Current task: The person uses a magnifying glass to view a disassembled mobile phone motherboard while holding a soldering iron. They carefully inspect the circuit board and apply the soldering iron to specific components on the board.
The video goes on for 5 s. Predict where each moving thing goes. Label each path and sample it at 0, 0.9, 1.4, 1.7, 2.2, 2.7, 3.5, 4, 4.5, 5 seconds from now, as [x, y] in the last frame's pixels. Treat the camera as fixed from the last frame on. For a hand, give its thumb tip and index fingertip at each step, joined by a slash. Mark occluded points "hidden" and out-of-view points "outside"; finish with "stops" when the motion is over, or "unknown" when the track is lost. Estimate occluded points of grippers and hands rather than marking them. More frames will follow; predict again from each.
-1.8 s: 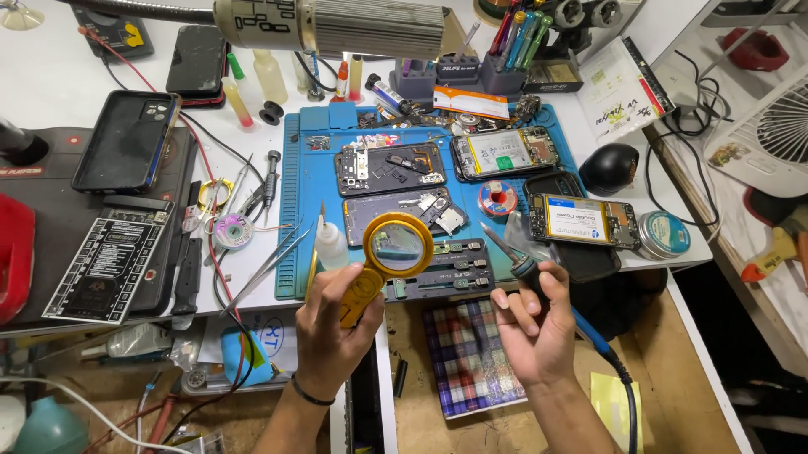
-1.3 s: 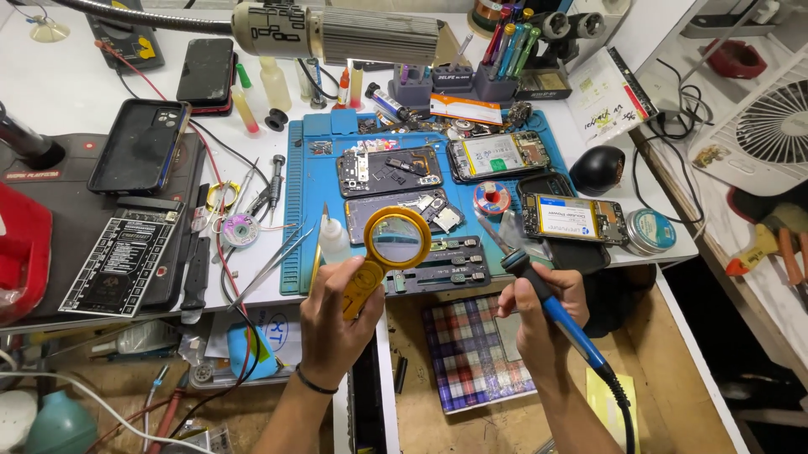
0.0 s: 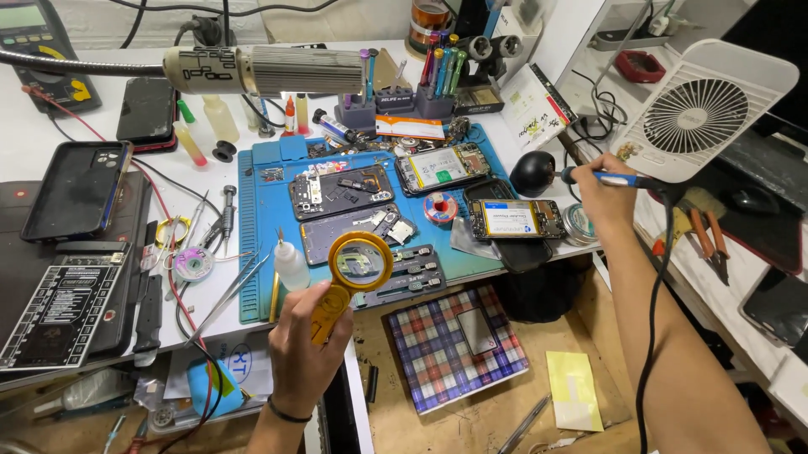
blue and black soldering iron: [603, 179] [607, 176] [609, 175] [601, 179] [609, 172] [603, 175] [606, 172] [629, 171] [610, 173] [597, 175]
right hand: [576, 172]/[580, 180] [584, 166]/[593, 179] [589, 161]/[594, 176] [578, 171]/[586, 185] [589, 161]/[591, 174] [580, 165]/[586, 179] [583, 164]/[588, 179] [606, 159]/[606, 169] [590, 162]/[594, 179] [574, 165]/[581, 179]

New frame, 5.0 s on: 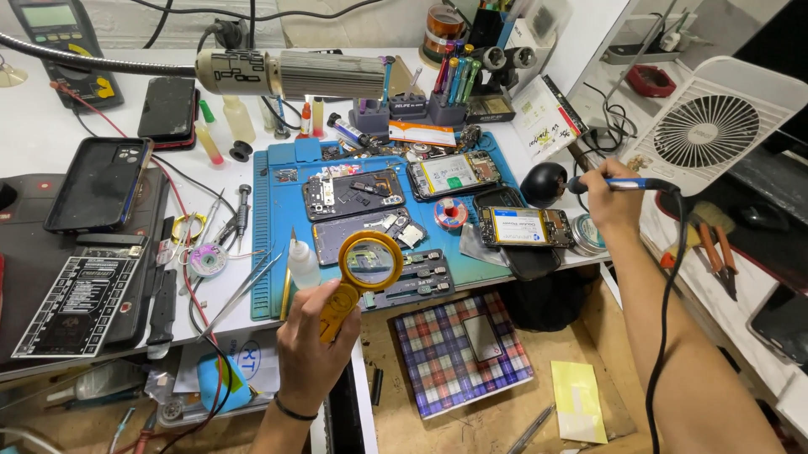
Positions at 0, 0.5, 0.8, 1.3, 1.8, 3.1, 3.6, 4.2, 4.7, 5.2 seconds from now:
yellow magnifying glass: [356, 282] [359, 283] [356, 282] [355, 282] [355, 281] [357, 272] [373, 273] [375, 281] stops
blue and black soldering iron: [607, 184] [680, 208] [601, 197] [640, 195] [683, 213] [455, 307] [443, 295] [435, 292] stops
left hand: [356, 313]/[334, 286] [360, 313]/[336, 287] [356, 311]/[333, 286] [355, 311]/[332, 287] [356, 311]/[331, 287] [350, 297]/[335, 268] [365, 295]/[354, 271] [369, 301]/[358, 278] stops
right hand: [585, 173]/[591, 188] [667, 198]/[681, 207] [584, 188]/[586, 198] [611, 179]/[615, 187] [694, 206]/[687, 236] [430, 297]/[438, 290] [428, 295]/[432, 281] [428, 299]/[430, 279] [430, 305]/[432, 281] [425, 300]/[428, 279]

